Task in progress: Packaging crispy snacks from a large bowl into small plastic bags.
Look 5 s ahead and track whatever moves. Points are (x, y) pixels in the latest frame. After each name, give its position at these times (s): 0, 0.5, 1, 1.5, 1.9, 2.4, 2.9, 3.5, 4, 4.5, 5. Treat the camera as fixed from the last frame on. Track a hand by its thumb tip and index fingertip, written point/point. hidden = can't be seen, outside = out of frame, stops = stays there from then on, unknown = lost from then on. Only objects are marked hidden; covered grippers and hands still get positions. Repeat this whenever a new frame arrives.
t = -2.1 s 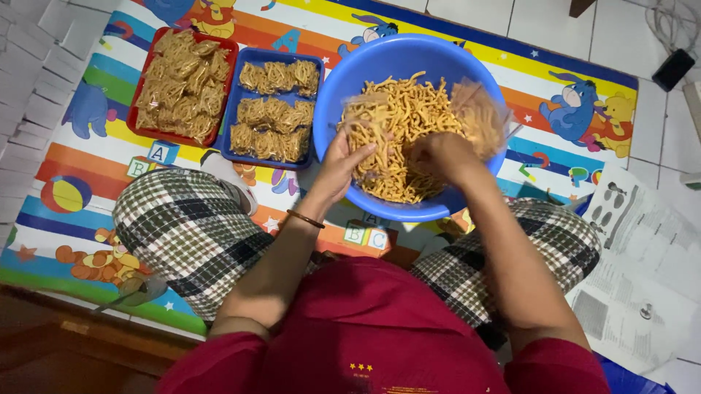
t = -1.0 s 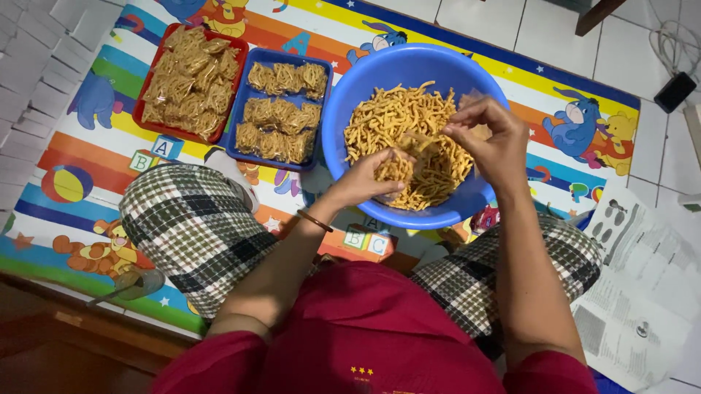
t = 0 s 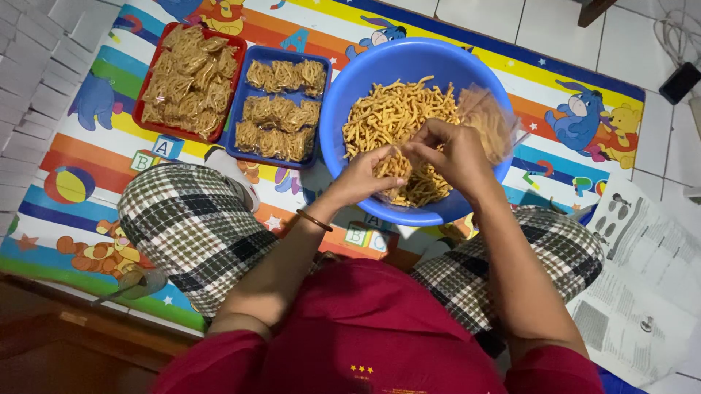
small clear plastic snack bag: (394, 166) (393, 169) (394, 171) (384, 149) (387, 151) (393, 162) (395, 163) (393, 168) (394, 172) (383, 222) (380, 260)
left hand: (400, 188)/(401, 163) (400, 183)/(399, 156) (395, 178)/(398, 148) (373, 135)/(384, 124) (369, 130)/(373, 119) (382, 137)/(405, 136) (382, 142)/(395, 134) (379, 147)/(391, 136) (401, 177)/(407, 153) (393, 214)/(385, 211) (389, 246)/(399, 223)
right hand: (409, 151)/(415, 151) (419, 136)/(421, 157) (412, 149)/(409, 160) (423, 178)/(423, 173) (434, 166)/(434, 168) (436, 118)/(445, 108) (418, 135)/(424, 124) (403, 153)/(407, 143) (405, 163)/(405, 159) (401, 196)/(398, 197) (384, 253)/(386, 245)

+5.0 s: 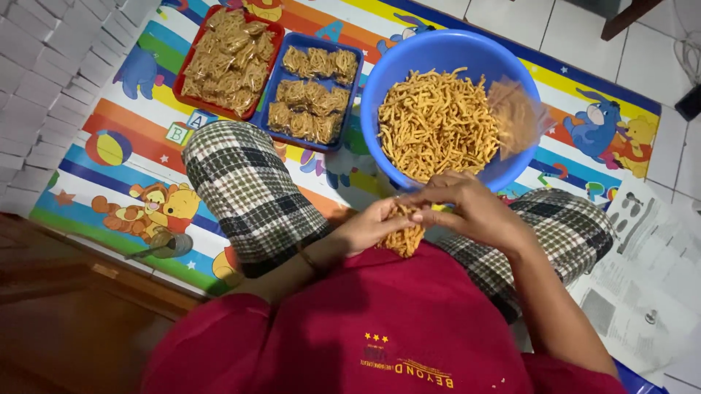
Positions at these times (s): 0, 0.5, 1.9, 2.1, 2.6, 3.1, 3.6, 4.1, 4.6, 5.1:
left hand: (412, 221)/(422, 201) (414, 214)/(418, 209) (414, 201)/(421, 186) (416, 209)/(421, 194) (418, 215)/(430, 202) (417, 206)/(431, 195) (415, 204)/(412, 201) (412, 205)/(409, 202) (423, 208)/(418, 207) (420, 209)/(414, 208)
right hand: (413, 218)/(413, 212) (412, 228)/(418, 216) (431, 189)/(434, 185) (423, 188)/(426, 184) (422, 179)/(437, 184) (568, 193)/(572, 187) (553, 227)/(555, 187) (623, 230)/(640, 186) (462, 229)/(476, 192) (420, 208)/(416, 197)

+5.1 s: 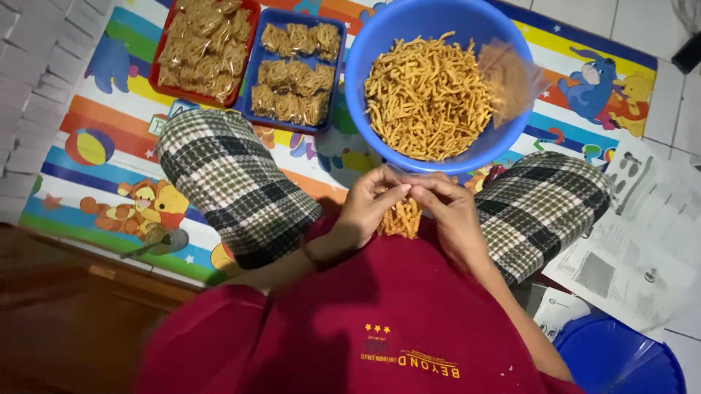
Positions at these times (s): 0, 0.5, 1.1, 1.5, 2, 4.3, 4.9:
small clear plastic snack bag: (401, 214) (399, 218) (401, 214) (399, 199) (416, 148) (231, 17) (272, 12)
left hand: (409, 190)/(403, 190) (397, 202)/(405, 202) (390, 201)/(377, 210) (391, 184)/(380, 165) (394, 148)/(400, 112) outside (407, 41)/(419, 33)
right hand: (408, 190)/(404, 179) (415, 206)/(411, 198) (424, 205)/(418, 205) (429, 209)/(422, 174) (403, 152)/(408, 115) (597, 71)/(566, 115) (490, 61)/(506, 49)

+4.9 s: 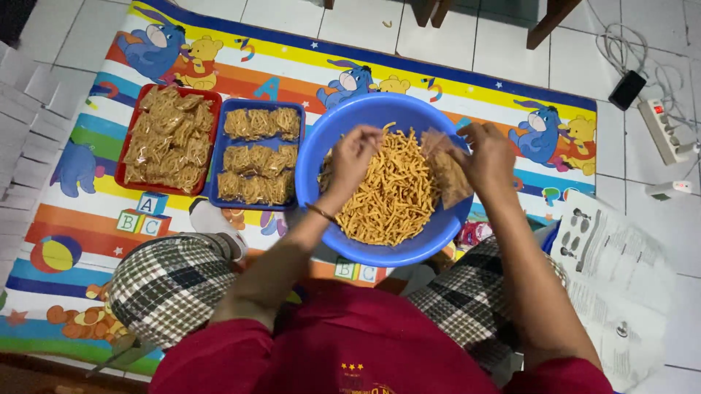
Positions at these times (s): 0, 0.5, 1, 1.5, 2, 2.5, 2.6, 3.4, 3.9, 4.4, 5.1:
small clear plastic snack bag: (447, 166) (443, 169) (448, 168) (406, 189) (397, 188) (399, 189) (399, 185) (392, 177) (362, 165) (364, 171) (363, 187)
left hand: (370, 139)/(379, 135) (381, 166)/(390, 159) (395, 171)/(390, 146) (394, 178)/(389, 148) (394, 175)/(392, 156) (389, 163)/(392, 173) (386, 163)/(397, 176) (373, 166)/(374, 164) (345, 156)/(346, 159) (344, 156)/(351, 162) (346, 172)/(361, 168)
right hand: (448, 149)/(462, 139) (447, 150)/(452, 146) (459, 139)/(466, 135) (407, 166)/(411, 156) (401, 167)/(404, 166) (406, 158)/(406, 163) (413, 154)/(411, 160) (400, 162)/(403, 134) (381, 238)/(353, 226) (378, 241)/(361, 231) (379, 244)/(364, 237)

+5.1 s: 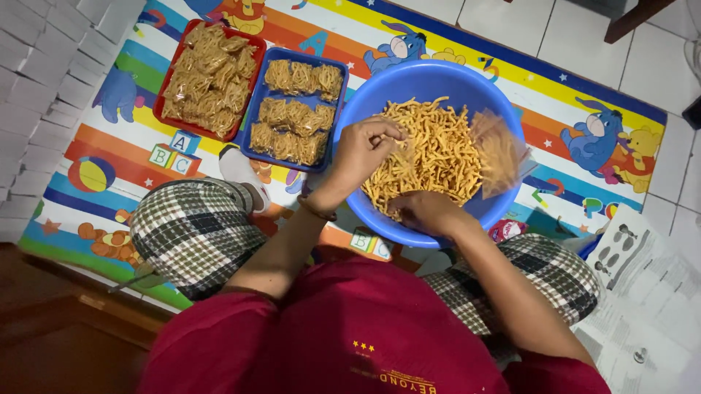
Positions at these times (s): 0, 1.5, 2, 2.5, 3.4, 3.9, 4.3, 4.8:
small clear plastic snack bag: (403, 162) (424, 179) (426, 177) (425, 177) (428, 174) (433, 170) (433, 170) (443, 158)
left hand: (387, 144)/(404, 142) (414, 186)/(418, 173) (413, 184)/(423, 164) (418, 170)/(426, 145) (423, 160)/(431, 132) (424, 160)/(439, 131) (426, 161)/(440, 135) (442, 155)/(440, 112)
right hand: (406, 223)/(392, 213) (445, 156)/(448, 145) (444, 160)/(441, 143) (436, 165)/(433, 144) (439, 159)/(441, 140) (438, 161)/(440, 147) (450, 155)/(444, 154) (463, 148)/(467, 137)

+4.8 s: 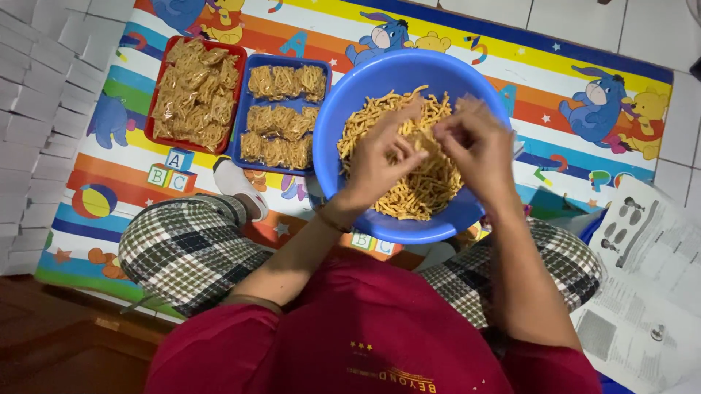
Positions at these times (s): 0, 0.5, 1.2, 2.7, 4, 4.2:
small clear plastic snack bag: (423, 151) (410, 155) (397, 140) (416, 143) (411, 135) (411, 135)
handful of crispy snack sticks: hidden hidden hidden (455, 123) (457, 101) (452, 100)
left hand: (421, 148)/(413, 105) (393, 169)/(402, 142) (367, 142)/(378, 127) (381, 156)/(388, 135) (377, 154)/(388, 135) (377, 152)/(389, 133)
right hand: (443, 138)/(446, 126) (440, 132)/(442, 122) (415, 214)/(424, 190) (460, 131)/(466, 113) (471, 95)/(482, 87) (467, 95)/(480, 88)

